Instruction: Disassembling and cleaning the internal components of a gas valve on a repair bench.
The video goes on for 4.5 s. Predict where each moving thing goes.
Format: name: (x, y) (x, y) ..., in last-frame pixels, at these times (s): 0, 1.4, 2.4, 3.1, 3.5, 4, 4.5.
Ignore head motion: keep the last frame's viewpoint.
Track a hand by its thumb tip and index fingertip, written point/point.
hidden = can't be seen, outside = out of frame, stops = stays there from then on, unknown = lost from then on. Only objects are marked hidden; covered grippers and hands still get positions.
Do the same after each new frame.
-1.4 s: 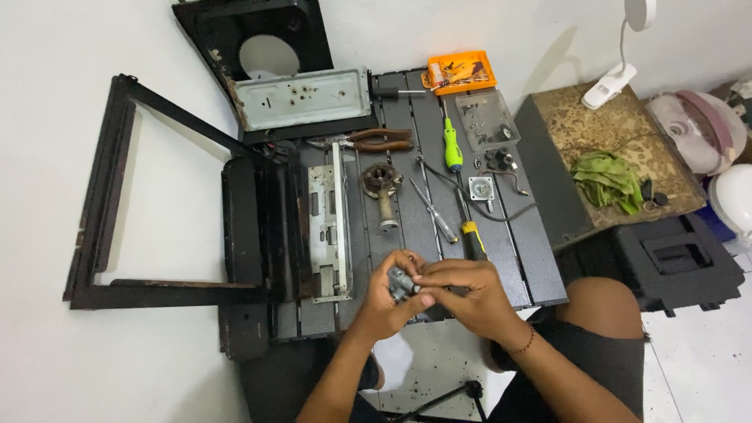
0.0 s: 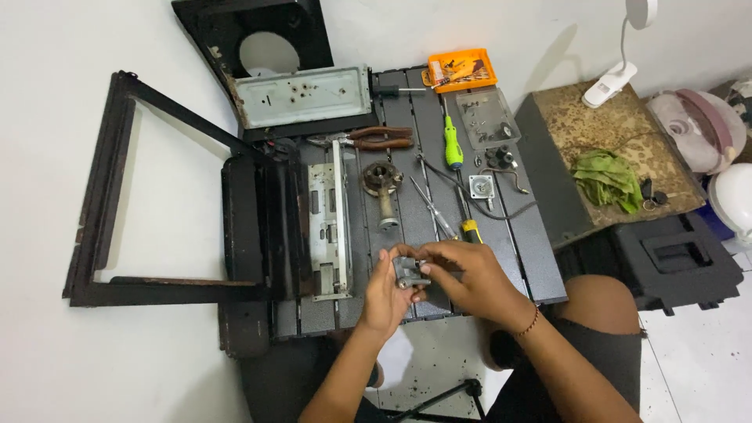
brass valve stem with spring: (421, 263) (422, 259) (418, 264) (414, 263) (417, 260) (402, 257) (408, 262)
left hand: (381, 248)/(416, 256) (376, 244)/(410, 258) (425, 267)/(416, 261) (415, 266)/(411, 260) (411, 264)/(411, 262) (396, 259)/(398, 261) (404, 267)/(402, 265)
right hand: (424, 266)/(416, 256) (428, 264)/(422, 255) (430, 267)/(422, 255) (428, 263)/(420, 252) (420, 268)/(417, 258) (438, 266)/(435, 269) (440, 266)/(426, 261)

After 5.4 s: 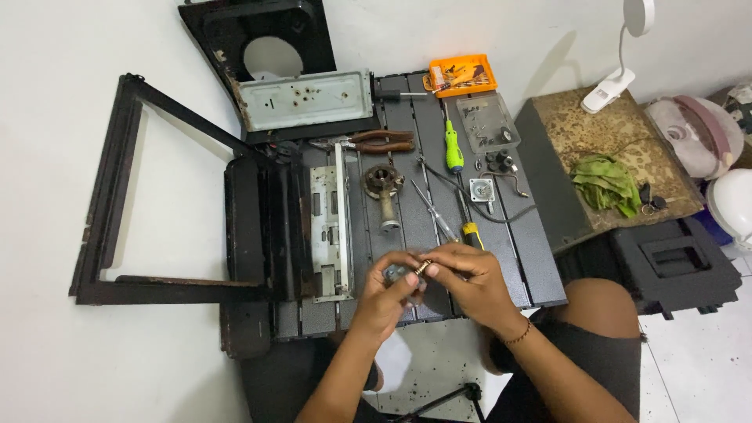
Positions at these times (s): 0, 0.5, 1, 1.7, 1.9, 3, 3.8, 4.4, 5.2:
grey metal gas valve body: (401, 278) (399, 281) (402, 284) (406, 289) (408, 290) (415, 296) (414, 292) (408, 292) (411, 284)
brass valve stem with spring: (422, 268) (415, 277) (411, 279) (409, 275) (411, 277) hidden (418, 275) (422, 268) (422, 263)
left hand: (414, 276)/(413, 267) (405, 273)/(410, 270) (402, 272)/(405, 270) (400, 266)/(406, 267) (404, 269)/(408, 272) (410, 271)/(410, 280) (411, 275)/(414, 272) (418, 271)/(418, 269) (411, 264)/(412, 262)
right hand: (425, 268)/(419, 259) (417, 284)/(418, 278) (416, 290)/(417, 281) (414, 283)/(411, 277) (414, 280)/(410, 263) (416, 285)/(415, 269) (422, 288)/(418, 264) (426, 278)/(421, 257) (428, 266)/(424, 258)

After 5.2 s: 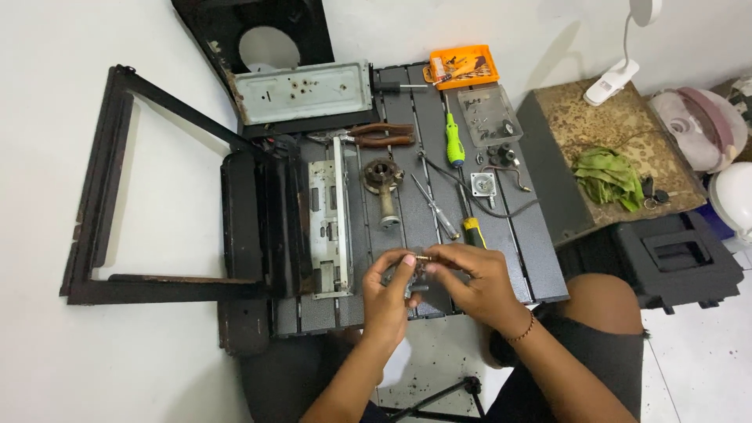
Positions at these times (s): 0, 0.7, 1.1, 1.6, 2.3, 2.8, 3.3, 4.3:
brass valve stem with spring: (423, 258) (425, 282) (421, 286) (411, 288) (415, 285) (424, 271) (436, 265) (424, 263)
left hand: (412, 259)/(412, 258) (367, 255)/(403, 255) (366, 256)/(402, 257) (377, 262)/(409, 261) (385, 261)/(416, 260) (391, 262)/(411, 256) (406, 271)/(417, 263) (407, 259)/(423, 266)
right hand: (429, 262)/(424, 254) (431, 282)/(429, 280) (425, 287)/(423, 285) (416, 297)/(416, 286) (414, 291)/(417, 277) (429, 271)/(423, 261) (438, 261)/(427, 253) (423, 270)/(416, 253)

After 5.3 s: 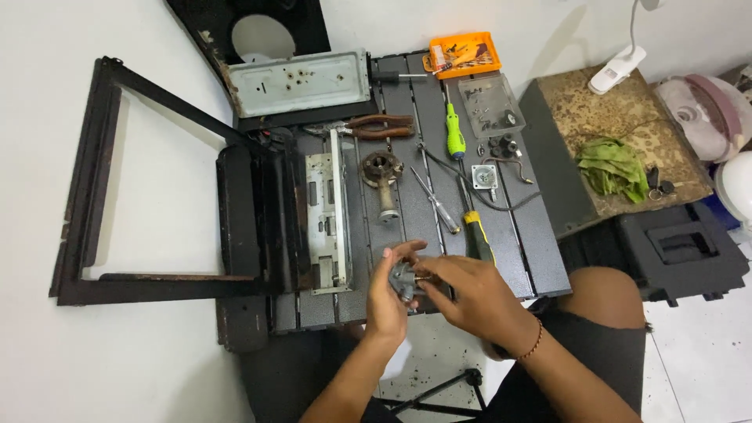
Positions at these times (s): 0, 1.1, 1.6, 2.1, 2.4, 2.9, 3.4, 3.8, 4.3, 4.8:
brass valve stem with spring: (418, 278) (404, 277) (409, 269) (411, 265) (416, 267) (418, 270) hidden hidden hidden hidden
small metal retaining ring: hidden hidden hidden (436, 254) (431, 263) (426, 271) (423, 271) stops
left hand: (385, 249)/(418, 241) (387, 252)/(414, 250) (394, 272)/(410, 232) (398, 269)/(409, 235) (402, 272)/(415, 239) (407, 275)/(415, 240) (414, 276)/(416, 238) (408, 273)/(410, 236) (412, 272)/(412, 236) (414, 274)/(416, 240)
right hand: (423, 282)/(414, 267) (441, 252)/(436, 246) (436, 268)/(428, 266) (436, 260)/(435, 248) (431, 269)/(430, 258) (427, 276)/(427, 265) (425, 277)/(424, 266) (427, 272)/(418, 264) stops

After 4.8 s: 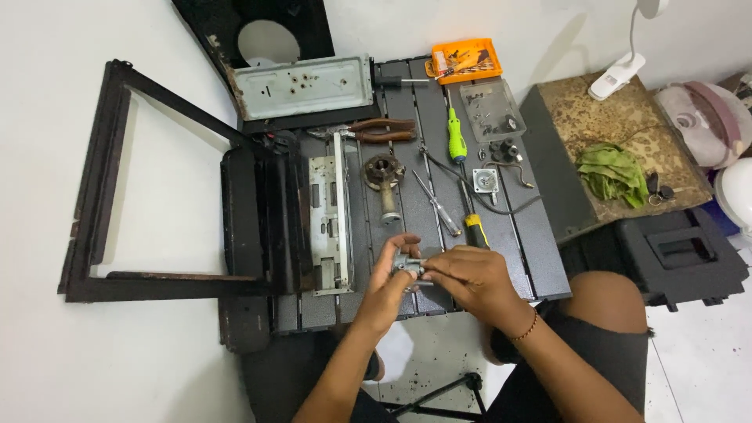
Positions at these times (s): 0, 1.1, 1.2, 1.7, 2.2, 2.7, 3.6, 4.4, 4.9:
grey metal gas valve body: (405, 268) (408, 266) (408, 266) (420, 288) (409, 267) (411, 268) (409, 270) (411, 282) (406, 285)
left hand: (415, 276)/(417, 242) (415, 277)/(416, 241) (415, 279)/(417, 241) (426, 297)/(431, 268) (415, 280)/(409, 243) (417, 283)/(417, 247) (417, 282)/(424, 250) (405, 263)/(427, 260) (389, 258)/(420, 263)
right hand: (426, 268)/(420, 270) (423, 272)/(424, 278) (422, 273)/(424, 279) (430, 291)/(429, 288) (433, 274)/(422, 262) (428, 281)/(425, 271) (426, 278)/(426, 281) (413, 295)/(419, 292) (401, 300)/(406, 293)

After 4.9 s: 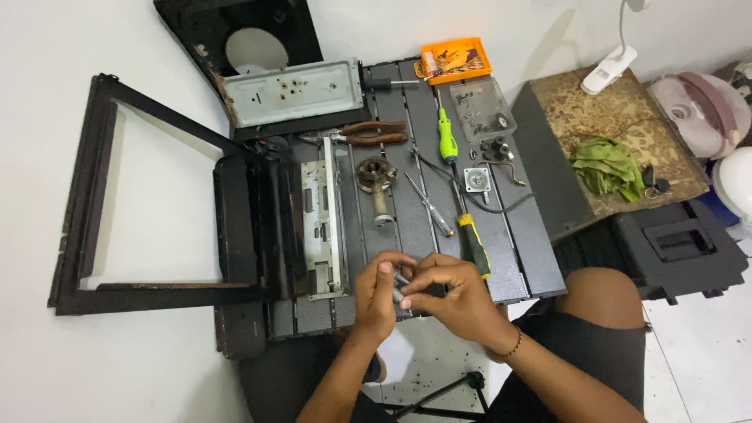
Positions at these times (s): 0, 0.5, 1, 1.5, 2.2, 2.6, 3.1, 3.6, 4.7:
grey metal gas valve body: (401, 287) (400, 288) (394, 277) (400, 280) (397, 282) (395, 279) (395, 279) (419, 297) (407, 299)
left hand: (383, 260)/(414, 264) (384, 264)/(408, 259) (371, 255)/(395, 252) (382, 250)/(403, 251) (381, 251)/(403, 259) (378, 252)/(402, 257) (372, 262)/(394, 252) (403, 288)/(418, 271) (402, 265)/(415, 282)
right hand: (396, 302)/(401, 294) (400, 300)/(406, 290) (398, 290)/(397, 286) (407, 283)/(401, 283) (405, 290)/(398, 287) (403, 290)/(397, 287) (398, 285)/(400, 288) (417, 298)/(425, 303) (416, 289)/(425, 296)

